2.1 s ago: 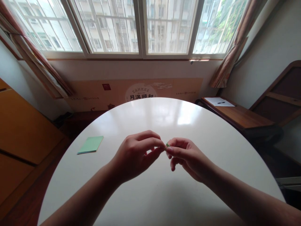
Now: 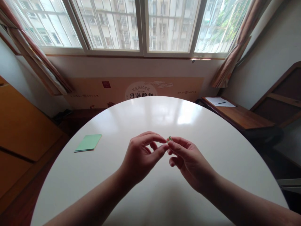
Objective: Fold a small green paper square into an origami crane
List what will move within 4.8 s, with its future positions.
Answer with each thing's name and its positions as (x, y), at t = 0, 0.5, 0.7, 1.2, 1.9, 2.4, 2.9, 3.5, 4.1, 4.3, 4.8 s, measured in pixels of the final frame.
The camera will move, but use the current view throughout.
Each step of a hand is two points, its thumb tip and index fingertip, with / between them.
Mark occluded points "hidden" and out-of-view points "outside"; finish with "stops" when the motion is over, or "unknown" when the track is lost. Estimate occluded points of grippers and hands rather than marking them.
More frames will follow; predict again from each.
small green origami crane: (169, 140) (167, 141) (164, 143) (166, 143) (163, 147) (164, 146) (163, 145) (164, 144) stops
left hand: (168, 147)/(167, 145) (167, 143)/(167, 146) (163, 139)/(163, 143) (156, 131)/(157, 136) (162, 145)/(163, 146) (159, 140)/(163, 132) (162, 144)/(161, 147) (160, 142)/(160, 146) (161, 142)/(162, 147) (164, 144)/(165, 146) (165, 142)/(163, 140)
right hand: (169, 143)/(167, 142) (166, 144)/(169, 146) (174, 134)/(165, 143) (166, 142)/(165, 146) (166, 142)/(158, 150) (165, 146)/(166, 150) (162, 147)/(163, 147) (167, 144)/(167, 145) (168, 144)/(168, 146) stops

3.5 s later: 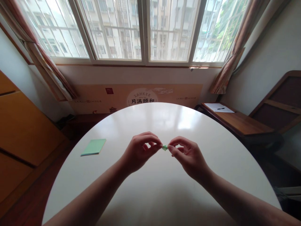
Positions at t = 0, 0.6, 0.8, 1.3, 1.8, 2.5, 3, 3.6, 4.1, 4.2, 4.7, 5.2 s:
left hand: (162, 146)/(161, 149) (162, 146)/(163, 150) (165, 147)/(166, 149) (165, 146)/(164, 144) (167, 145)/(164, 148) (165, 149)/(161, 153) (167, 148)/(164, 152) (164, 146)/(161, 145) (160, 144)/(160, 142) (159, 142)/(160, 143) (164, 148)/(162, 155) (160, 145)/(161, 154)
right hand: (168, 147)/(167, 149) (169, 147)/(168, 149) (169, 147)/(168, 149) (170, 148)/(170, 150) (174, 141)/(172, 146) (167, 143)/(167, 149) (166, 144)/(168, 149) (167, 145)/(167, 146) (171, 151)/(167, 154) (171, 151)/(167, 155) (171, 154)/(166, 158) (169, 157)/(166, 160)

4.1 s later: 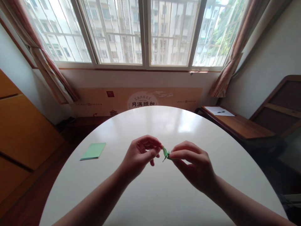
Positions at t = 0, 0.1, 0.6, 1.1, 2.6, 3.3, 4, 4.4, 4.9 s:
small green origami crane: (166, 154) (166, 155) (164, 157) (163, 157) (166, 155) (166, 157) (165, 153) (162, 148) (161, 148)
left hand: (162, 149)/(161, 147) (160, 147)/(162, 148) (165, 153)/(163, 161) (161, 150)/(162, 160) (167, 157)/(162, 163) (166, 158)/(160, 166) (166, 153)/(161, 161) (164, 150)/(162, 158) (164, 151)/(163, 158)
right hand: (172, 156)/(169, 159) (172, 157)/(168, 160) (172, 160)/(167, 163) (171, 162)/(167, 166) (167, 152)/(170, 160) (166, 153)/(170, 162) (167, 150)/(169, 157) (165, 152)/(166, 149) (169, 146)/(168, 149)

